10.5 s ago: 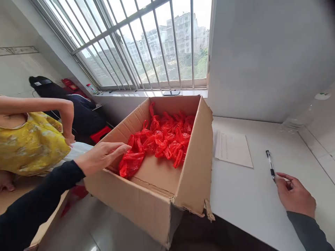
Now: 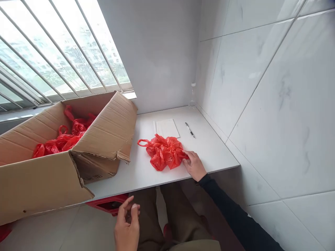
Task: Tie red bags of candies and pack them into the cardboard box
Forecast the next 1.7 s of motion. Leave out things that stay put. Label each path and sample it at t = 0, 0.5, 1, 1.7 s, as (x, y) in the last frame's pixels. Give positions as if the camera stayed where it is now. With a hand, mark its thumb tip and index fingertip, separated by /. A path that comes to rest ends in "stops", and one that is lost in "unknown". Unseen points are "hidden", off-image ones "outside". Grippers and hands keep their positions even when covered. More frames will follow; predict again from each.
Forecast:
left hand: (136, 203)/(133, 198) (170, 166)/(164, 159) (164, 164)/(162, 161) (153, 156)/(154, 155)
right hand: (184, 159)/(182, 151) (180, 170)/(176, 166) (179, 155)/(174, 151) (187, 141)/(187, 142)

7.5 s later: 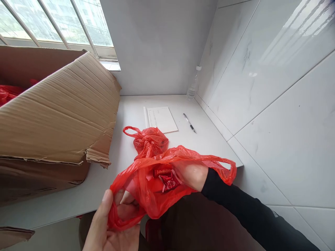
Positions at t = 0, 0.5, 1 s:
red plastic bag of candies: (162, 183) (163, 183) (164, 175)
left hand: (110, 191)/(123, 187) (105, 184)/(131, 170) (107, 193)/(126, 183)

